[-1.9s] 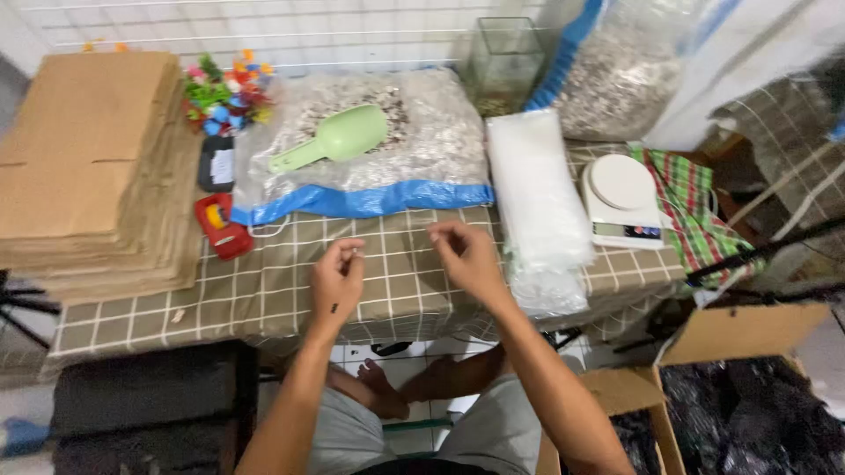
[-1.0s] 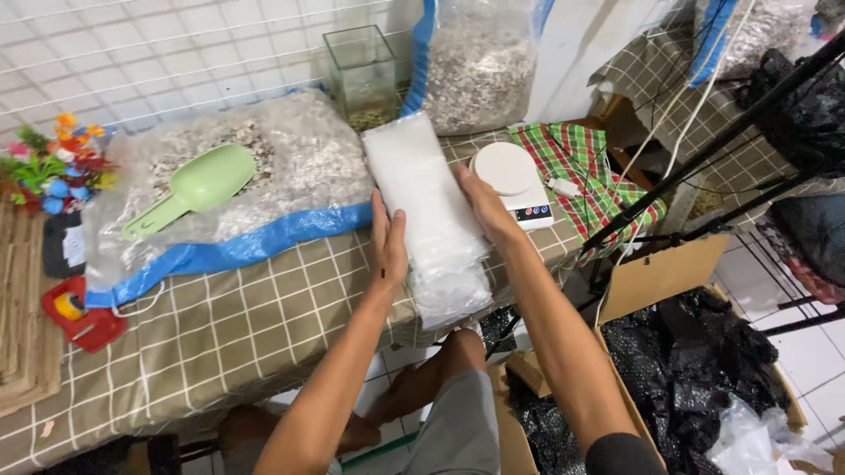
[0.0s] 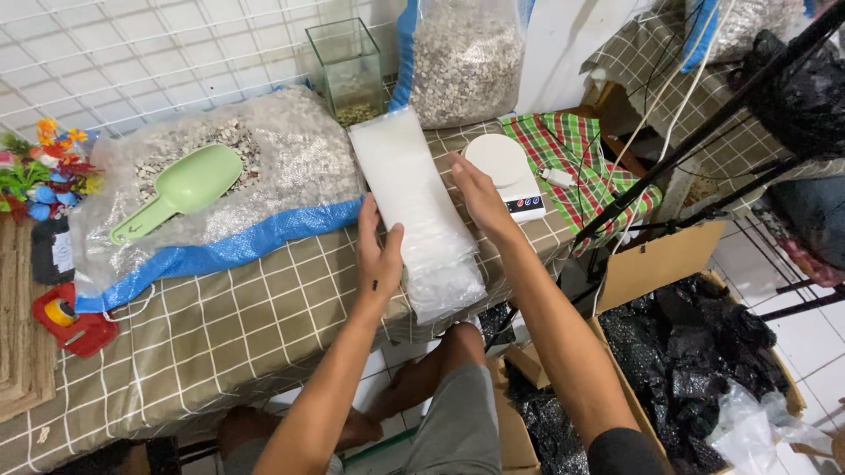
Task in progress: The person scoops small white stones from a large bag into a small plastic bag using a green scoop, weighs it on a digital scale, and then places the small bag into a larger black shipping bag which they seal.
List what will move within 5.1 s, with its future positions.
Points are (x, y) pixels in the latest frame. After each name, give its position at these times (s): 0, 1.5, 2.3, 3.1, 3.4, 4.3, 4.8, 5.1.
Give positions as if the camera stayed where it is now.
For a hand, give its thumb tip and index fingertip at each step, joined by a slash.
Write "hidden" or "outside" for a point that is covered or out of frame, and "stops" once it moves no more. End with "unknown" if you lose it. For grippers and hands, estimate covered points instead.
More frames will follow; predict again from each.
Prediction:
small clear plastic bag: hidden (406, 192) (407, 189) (352, 273) (281, 280) (254, 325) (290, 365) (297, 351)
left hand: (400, 228)/(371, 195) (391, 244)/(385, 225) (394, 253)/(390, 227) (282, 241)/(304, 229) (217, 277)/(218, 264) (83, 360)/outside (310, 403)/(255, 386) (303, 387)/(267, 380)
right hand: (451, 167)/(448, 155) (449, 196)/(450, 190) (453, 181)/(461, 191) (406, 261)/(420, 260) (379, 301)/(379, 264) (324, 286)/(337, 306) (287, 297)/(319, 308) (299, 291)/(331, 305)

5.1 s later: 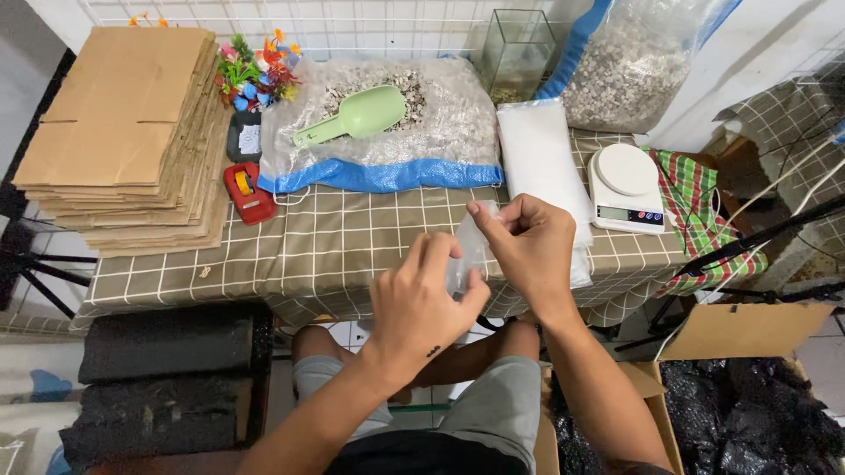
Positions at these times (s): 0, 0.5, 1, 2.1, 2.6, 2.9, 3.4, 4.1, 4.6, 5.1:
green plastic scoop: (359, 115) (359, 115) (359, 115) (359, 115) (359, 115) (359, 115) (362, 115) (324, 99) (361, 115) (368, 119)
small clear plastic bag: (469, 251) (448, 262) (428, 266) (439, 272) (444, 261) (441, 252) (432, 260) (438, 257) (443, 250) (447, 212)
left hand: (474, 277)/(457, 258) (421, 235)/(429, 229) (418, 253)/(400, 214) (408, 262)/(417, 243) (437, 225)/(441, 214) (385, 201)/(384, 194) (326, 148)/(320, 122) (309, 107)/(296, 90) (351, 127)/(343, 112) (363, 133)/(353, 113)
right hand: (477, 207)/(495, 228) (462, 242)/(507, 207) (429, 230)/(436, 228) (458, 255)/(457, 256) (475, 223)/(478, 226) (467, 210)/(473, 222) (460, 207)/(449, 205) (468, 206)/(457, 204) (469, 205)/(459, 201) (474, 142)/(467, 136)

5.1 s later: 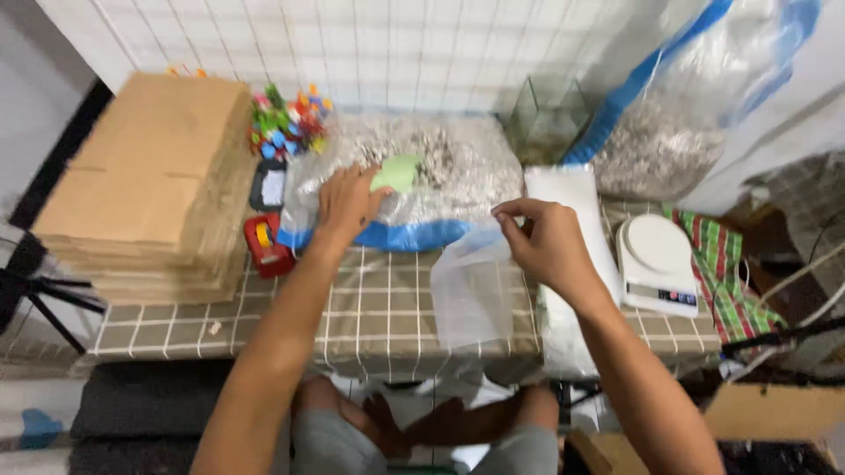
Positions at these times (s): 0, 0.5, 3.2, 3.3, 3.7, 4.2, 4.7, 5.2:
green plastic scoop: (392, 175) (371, 164) hidden (371, 26) (380, 164) (375, 161) (352, 132) (432, 140)
small clear plastic bag: (471, 290) (474, 139) (458, 124) (472, 134) (495, 226) (488, 215) (463, 212) (469, 221)
left hand: (386, 190)/(377, 169) (359, 179)/(349, 160) unknown
right hand: (505, 221)/(497, 213) (520, 88)/(473, 87) (484, 107)/(475, 60) (497, 123)/(483, 71) (520, 219)/(498, 173) (510, 204)/(483, 159) (488, 189)/(457, 162) (497, 180)/(476, 149)

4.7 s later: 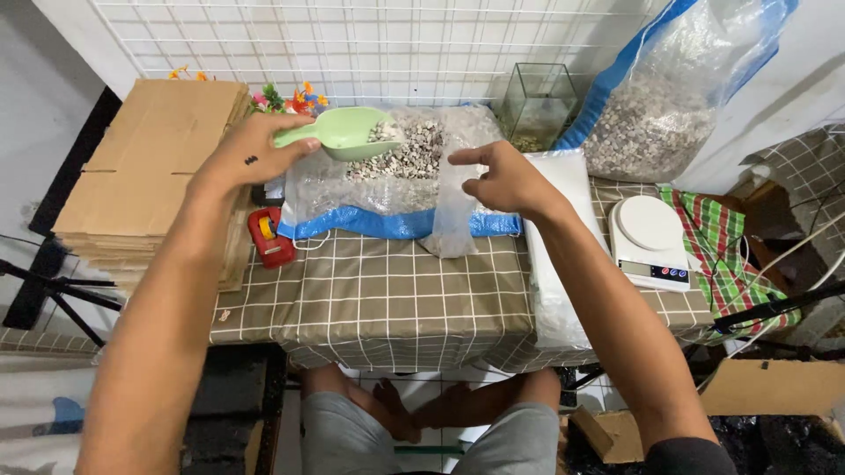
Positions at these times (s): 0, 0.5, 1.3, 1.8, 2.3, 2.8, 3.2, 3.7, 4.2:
green plastic scoop: (343, 132) (414, 137) (445, 127) (389, 80) (403, 146) (400, 162) stops
small clear plastic bag: (453, 206) (460, 214) (467, 212) (485, 189) (665, 173) (816, 237) outside outside (803, 191)
left hand: (311, 144)/(320, 123) (377, 135)/(388, 113) (431, 135)/(419, 104) (376, 109)/(363, 80) (451, 164)/(435, 135) (605, 263)/(636, 249) (642, 281)/(650, 273) (651, 277)/(674, 258) (490, 248)/(505, 242)
right hand: (476, 183)/(446, 157) (485, 173)/(465, 143) (498, 176)/(478, 147) (512, 163)/(485, 126) (719, 140)/(681, 94) outside outside outside outside

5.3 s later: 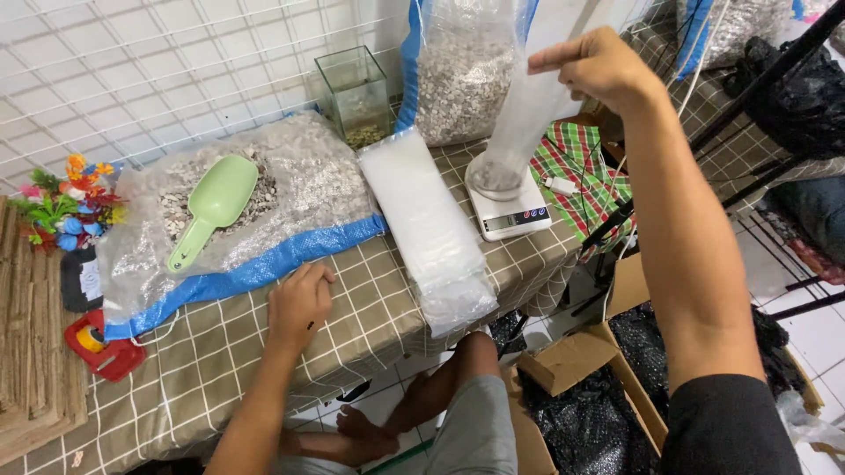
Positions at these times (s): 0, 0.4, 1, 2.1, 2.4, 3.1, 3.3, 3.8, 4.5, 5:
green plastic scoop: (216, 202) (216, 202) (216, 202) (173, 222) (212, 209) (170, 190) (191, 153) (412, 61) (503, 64) (515, 54)
left hand: (318, 280)/(333, 284) (318, 282)/(333, 284) (297, 270)/(303, 260) (125, 231)/(130, 231) (183, 221)/(181, 220) (119, 211)/(121, 207) (119, 175)/(127, 187) (339, 63)/(318, 90) (472, 28)/(454, 37) (465, 30)/(468, 22)
right hand: (571, 78)/(533, 66) (555, 63)/(557, 34) (558, 81)/(574, 62) (553, 92)/(558, 69) (551, 97)/(553, 78) (571, 100)/(546, 87) (572, 99)/(550, 75) (555, 97)/(544, 65) stops

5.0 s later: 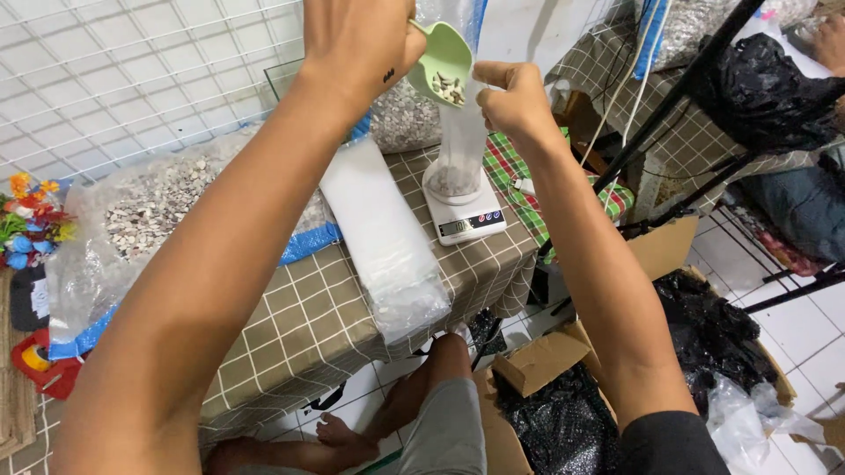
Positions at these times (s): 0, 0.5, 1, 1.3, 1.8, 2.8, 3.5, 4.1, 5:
green plastic scoop: (440, 62) (452, 35) (240, 172) (174, 249) (187, 261) (185, 258) (106, 231) (123, 230) (113, 229)
small clear plastic bag: (461, 145) (464, 138) (456, 137) (456, 137) (456, 137) (453, 134) (439, 132) stops
left hand: (384, 41)/(379, 33) (383, 20)/(370, 37) (185, 216)/(197, 225) (147, 299)/(158, 312) (159, 310)/(171, 314) (151, 306)/(167, 312) (82, 239)/(42, 243) (124, 247)/(90, 236) (100, 259)/(77, 242)
right hand: (489, 100)/(474, 71) (488, 91)/(482, 65) (461, 139)/(455, 131) (378, 305)/(374, 298) (385, 308)/(397, 307) (473, 76)/(475, 85) (454, 133)/(458, 114) (277, 317)/(271, 293) (353, 252)/(343, 222)

